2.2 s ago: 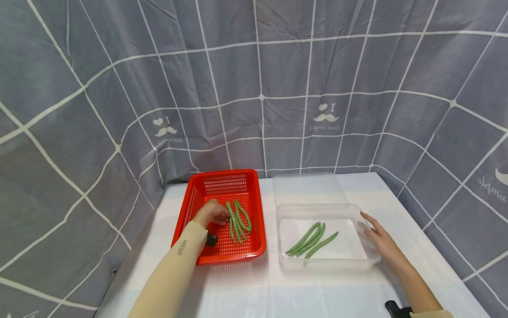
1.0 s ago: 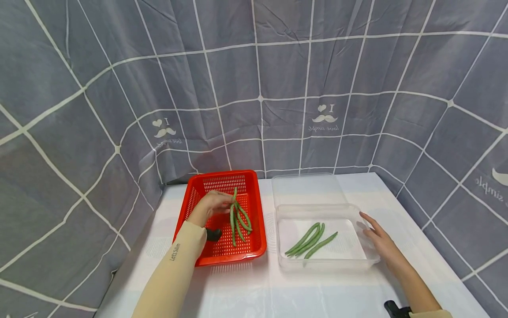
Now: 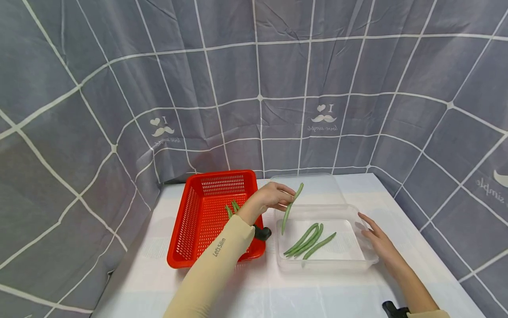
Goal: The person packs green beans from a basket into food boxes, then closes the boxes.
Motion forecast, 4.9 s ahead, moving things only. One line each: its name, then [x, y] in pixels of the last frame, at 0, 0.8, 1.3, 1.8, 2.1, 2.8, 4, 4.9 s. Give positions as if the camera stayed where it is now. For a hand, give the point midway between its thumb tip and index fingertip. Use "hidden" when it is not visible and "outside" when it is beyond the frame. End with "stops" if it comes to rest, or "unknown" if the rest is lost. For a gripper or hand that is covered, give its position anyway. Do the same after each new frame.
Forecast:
green bean: [290, 207] [316, 237] [314, 242] stops
left hand: [293, 199] [320, 233] [317, 234] [315, 227] [303, 211] [240, 191] [226, 213] [230, 213]

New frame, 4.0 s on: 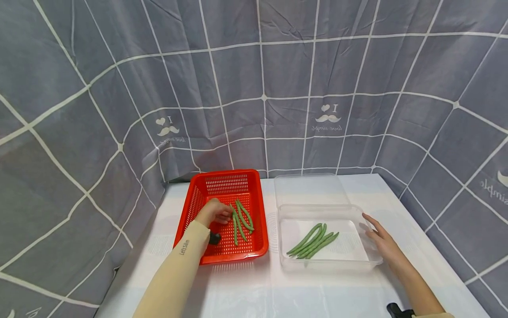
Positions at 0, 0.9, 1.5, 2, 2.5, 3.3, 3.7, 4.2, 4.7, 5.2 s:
green bean: [235, 225] [234, 224] [231, 205] [246, 197] [278, 203] [310, 230] [313, 234] [311, 241] hidden hidden
left hand: [229, 212] [233, 212] [232, 194] [249, 185] [282, 192] [316, 218] [318, 225] [317, 225] [303, 205] [255, 191]

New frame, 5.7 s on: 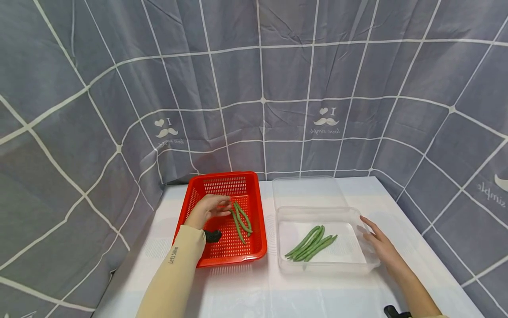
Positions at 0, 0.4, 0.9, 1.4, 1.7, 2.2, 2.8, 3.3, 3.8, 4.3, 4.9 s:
green bean: [238, 226] [238, 226] [238, 226] [231, 227] [231, 226] [233, 218] [252, 199] [285, 206] [311, 231] [310, 243] [308, 244]
left hand: [229, 199] [226, 207] [230, 213] [230, 214] [230, 215] [234, 206] [252, 182] [289, 193] [319, 221] [317, 230] [307, 209]

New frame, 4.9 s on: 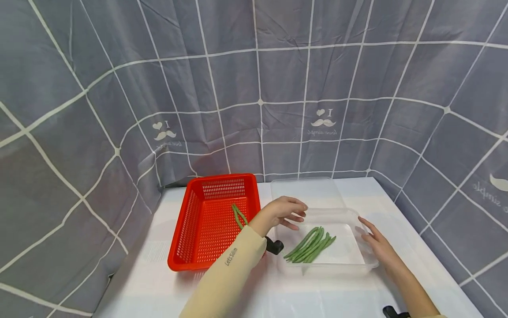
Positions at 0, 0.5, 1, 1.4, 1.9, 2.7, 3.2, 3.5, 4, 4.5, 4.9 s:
green bean: [238, 221] [238, 221] [238, 221] [238, 221] [238, 221] [233, 224] [235, 205] [247, 202] [289, 216] [308, 237] [306, 242]
left hand: [305, 210] [268, 190] [236, 195] [229, 205] [233, 213] [233, 212] [237, 198] [253, 192] [294, 209] [312, 231] [310, 234]

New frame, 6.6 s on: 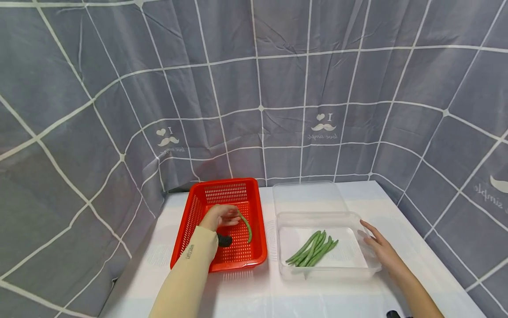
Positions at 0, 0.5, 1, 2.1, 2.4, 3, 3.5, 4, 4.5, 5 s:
green bean: [247, 223] [247, 223] [249, 224] [239, 215] [247, 202] [298, 222] [309, 241] [307, 246] stops
left hand: [235, 210] [241, 216] [245, 219] [237, 210] [246, 195] [298, 214] [309, 237] [306, 242] [294, 206] [270, 182]

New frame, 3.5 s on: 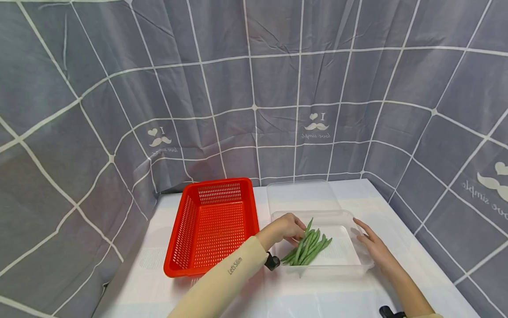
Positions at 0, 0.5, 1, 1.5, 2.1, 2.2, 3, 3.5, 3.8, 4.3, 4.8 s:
clear plastic box lid: [303, 196] [303, 196] [303, 196] [303, 196] [303, 196] [303, 196] [303, 194] [301, 176] [299, 174] [305, 179] [306, 164]
left hand: [303, 235] [301, 241] [288, 205] [264, 182] [266, 183] [266, 184] [265, 183] [263, 170] [258, 169] [259, 169] [260, 162]
right hand: [354, 226] [354, 226] [356, 222] [359, 188] [344, 184] [342, 184] [339, 184] [341, 170] [344, 171] [349, 175] [349, 169]

